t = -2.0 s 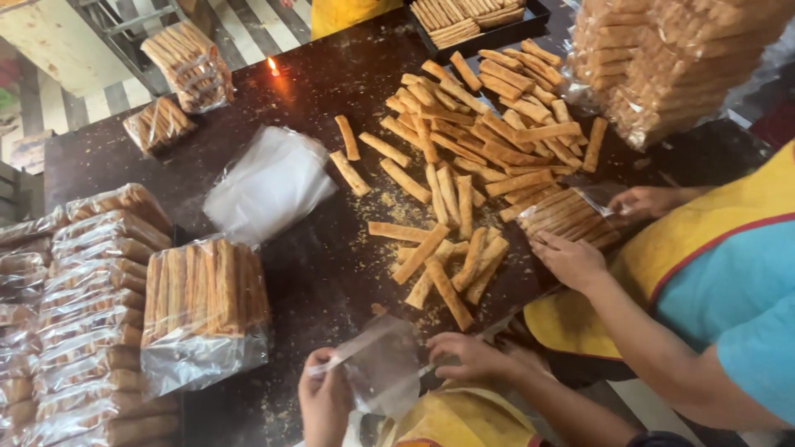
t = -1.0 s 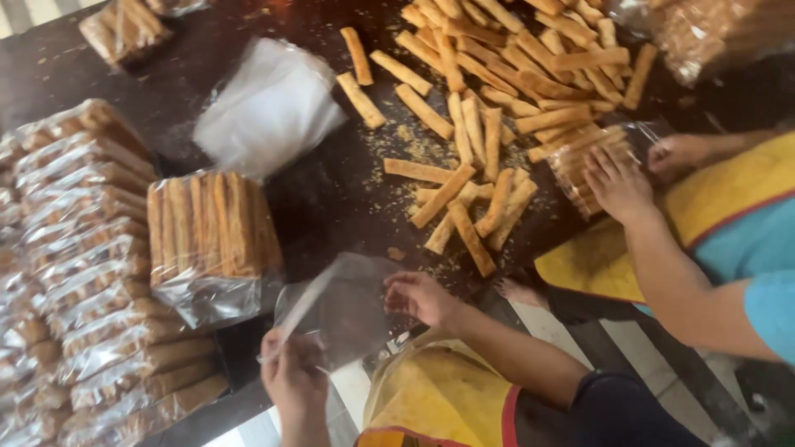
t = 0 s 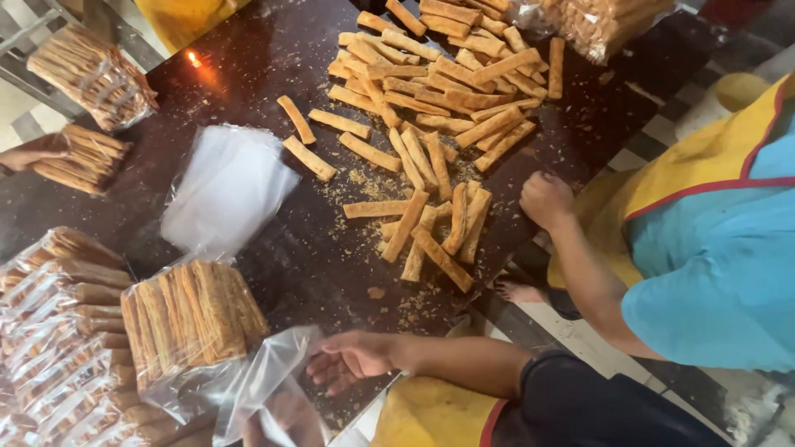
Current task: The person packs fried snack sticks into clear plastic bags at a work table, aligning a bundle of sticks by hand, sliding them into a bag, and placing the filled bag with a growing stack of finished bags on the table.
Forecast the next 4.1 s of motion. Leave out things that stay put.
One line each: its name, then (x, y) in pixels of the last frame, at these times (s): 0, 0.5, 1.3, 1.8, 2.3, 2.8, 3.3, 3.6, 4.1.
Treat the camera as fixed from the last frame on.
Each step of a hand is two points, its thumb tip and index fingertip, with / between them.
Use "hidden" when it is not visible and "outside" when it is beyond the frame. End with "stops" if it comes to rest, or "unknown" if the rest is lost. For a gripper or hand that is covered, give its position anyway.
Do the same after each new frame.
clear plastic bag: (273, 385) (352, 315) (386, 314) (381, 348) (388, 348) (355, 311) (353, 299) (353, 280) hidden
pile of loose fried snack sticks: (435, 93) (435, 93) (435, 93) (435, 93) (435, 93) (435, 93) (435, 93) (435, 93) (454, 83)
left hand: (250, 440)/(261, 422) (281, 374)/(246, 370) (371, 359)/(357, 342) (395, 354)/(395, 345) (426, 406)/(408, 400) (386, 404)/(380, 382) (359, 345)/(357, 334) (381, 249)/(377, 246) (378, 163)/(359, 151)
right hand: (322, 346)/(309, 360) (411, 298)/(407, 292) (380, 345)/(356, 331) (379, 341)/(374, 335) (358, 323)/(349, 316) (375, 346)/(365, 339) (385, 325)/(375, 310) (399, 200)/(391, 181) outside

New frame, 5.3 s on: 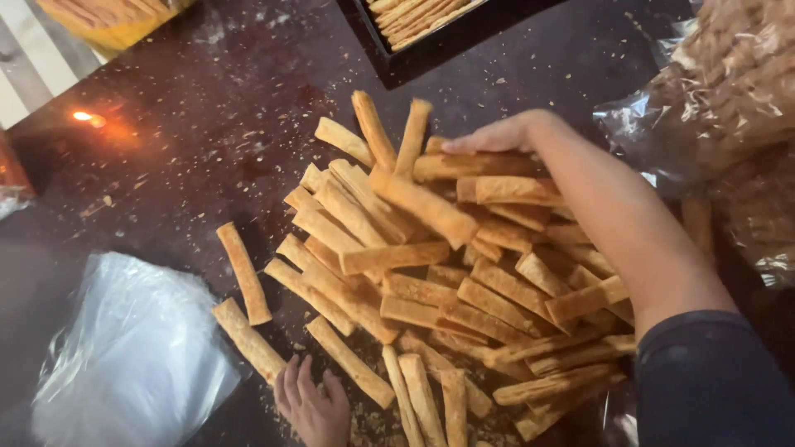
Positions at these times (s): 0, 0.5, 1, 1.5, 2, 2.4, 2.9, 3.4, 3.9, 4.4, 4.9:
pile of loose fried snack sticks: (460, 255) (437, 345) (462, 377) (443, 379) stops
left hand: (324, 370)/(305, 357) (301, 386)/(295, 369) (311, 404)/(307, 384) (390, 372)/(373, 347) outside outside outside outside outside outside outside
right hand: (445, 146)/(460, 163) (397, 347)/(386, 314) outside/(382, 437) (459, 420)/(453, 380) (458, 370)/(447, 347) (422, 350)/(413, 314) outside outside outside outside outside

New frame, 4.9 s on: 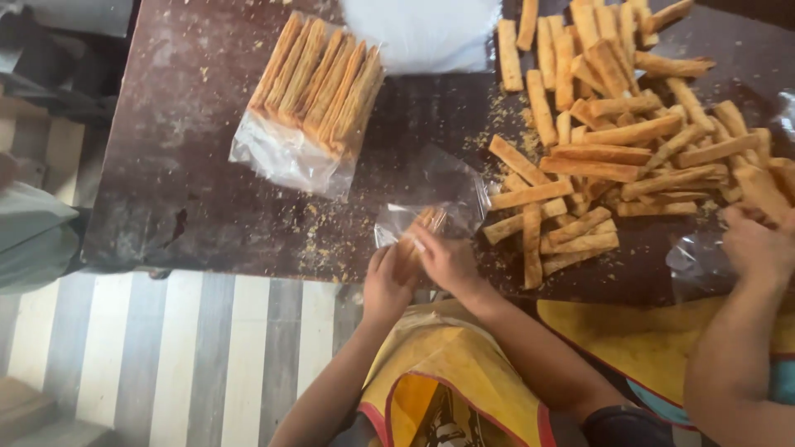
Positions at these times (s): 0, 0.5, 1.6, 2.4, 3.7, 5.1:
clear plastic bag: (435, 205) (429, 228) (384, 233) (393, 219) stops
bundle of fried snack sticks: (419, 238) (434, 209) (389, 196) stops
bundle of fried snack sticks: hidden hidden hidden (593, 192) (444, 222) (442, 221)
left hand: (412, 273)/(395, 245) (444, 227)/(422, 198) (368, 307)/(375, 283) (542, 196)/(551, 173) (413, 238)/(427, 206) (407, 261)/(409, 232)
right hand: (422, 241)/(417, 224) (421, 285)/(410, 266) (452, 222)/(460, 198) (619, 187)/(629, 179) (436, 245)/(425, 238) (431, 234)/(444, 228)

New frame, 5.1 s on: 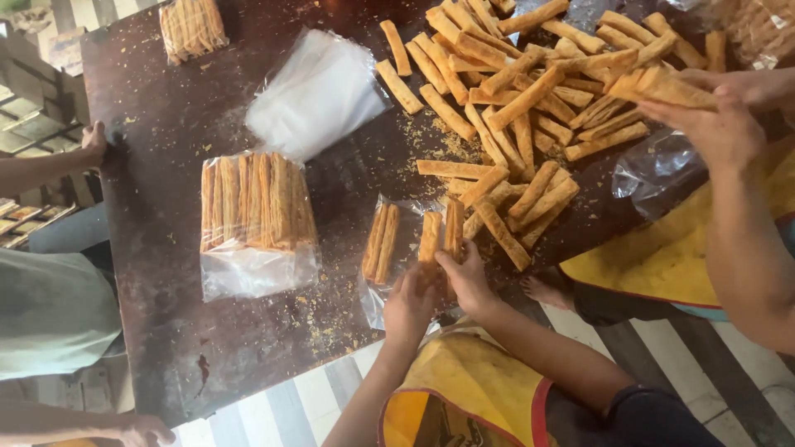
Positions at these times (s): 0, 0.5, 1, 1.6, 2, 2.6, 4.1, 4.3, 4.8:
clear plastic bag: (400, 258) (400, 258) (400, 258) (400, 258) (400, 258) (416, 254) (414, 252) (408, 259) (405, 265)
bundle of fried snack sticks: (441, 236) (438, 247) (433, 257) (441, 277) (439, 240) (361, 321) (435, 244) (439, 246) (444, 259)
left hand: (433, 288)/(419, 263) (437, 292)/(422, 264) (414, 290)/(406, 264) (402, 269)/(422, 242) (430, 298)/(419, 265) (378, 361)/(347, 342) (409, 269)/(416, 252) (437, 293)/(434, 278) (428, 301)/(423, 275)
right hand: (440, 252)/(448, 239) (446, 255)/(435, 254) (447, 261)/(432, 261) (443, 289)/(430, 284) (432, 270)/(430, 256) (411, 320)/(407, 289) (410, 312)/(413, 304) (412, 270)/(408, 246) (411, 262)/(405, 241)

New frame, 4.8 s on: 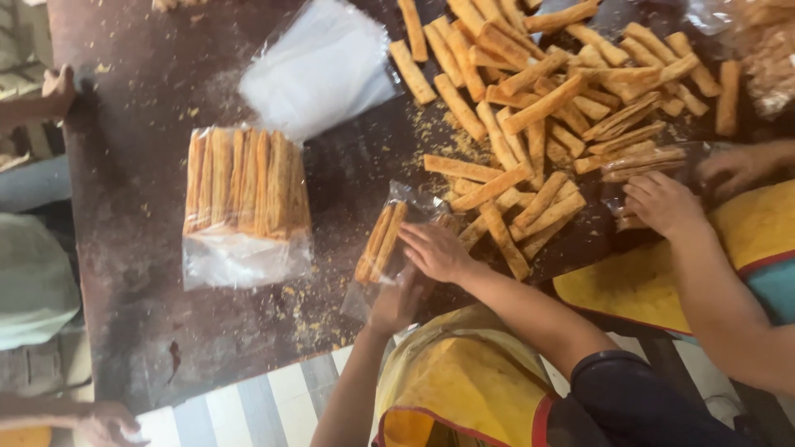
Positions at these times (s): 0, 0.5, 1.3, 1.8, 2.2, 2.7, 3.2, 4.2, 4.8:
clear plastic bag: (395, 255) (410, 233) (454, 165) (512, 140) (517, 132) (460, 207) (427, 241) (428, 238) (420, 244)
bundle of fried snack sticks: hidden hidden (553, 95) (556, 88) (567, 113) (488, 153) (323, 308) (327, 302) (342, 278)
left hand: (419, 292)/(415, 265) (382, 284)/(363, 265) (539, 71)/(539, 39) (527, 98)/(530, 80) (553, 146)/(550, 113) (484, 199)/(470, 161) (320, 338)/(302, 313) (373, 271)/(365, 253) (350, 312)/(327, 293)
right hand: (405, 251)/(400, 230) (409, 250)/(399, 228) (669, 186)/(642, 161) (683, 149)/(682, 133) (768, 72)/(763, 60) (443, 238)/(437, 224) (434, 245)/(418, 224) (431, 242)/(416, 220) (429, 242)/(412, 218)

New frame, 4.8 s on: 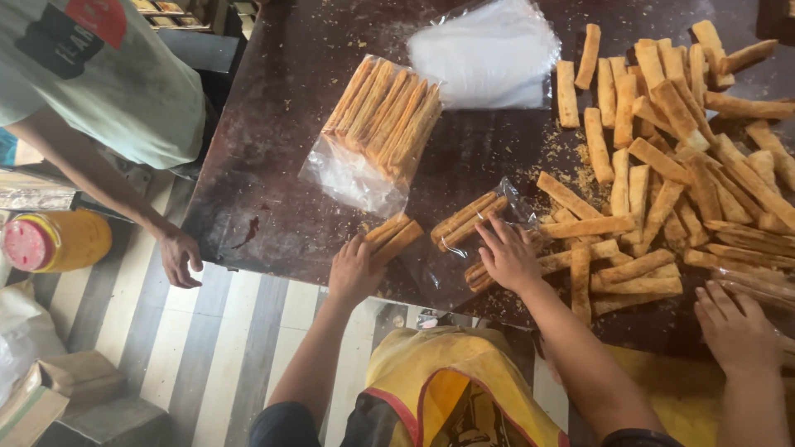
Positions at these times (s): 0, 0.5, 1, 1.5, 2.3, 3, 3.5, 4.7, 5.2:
clear plastic bag: (475, 245) (475, 245) (478, 244) (469, 249) (480, 250) (483, 241) (471, 241) (359, 123) (359, 123)
clear plastic bag: hidden hidden hidden hidden hidden hidden hidden (489, 132) (453, 231)
bundle of fried snack sticks: (391, 238) (393, 248) (399, 247) (401, 325) (469, 259) hidden hidden hidden hidden
left hand: (381, 270)/(372, 243) (372, 264)/(376, 255) (381, 280)/(383, 255) (382, 348)/(376, 330) (444, 291)/(438, 281) (456, 262)/(446, 262) (430, 255)/(444, 253) unknown
right hand: (482, 250)/(479, 222) (485, 249)/(482, 222) (484, 248)/(481, 221) (481, 249)/(478, 223) (481, 261)/(482, 231) (479, 266)/(479, 235) (564, 267)/(563, 244) (449, 155)/(452, 149) (466, 249)/(477, 245)

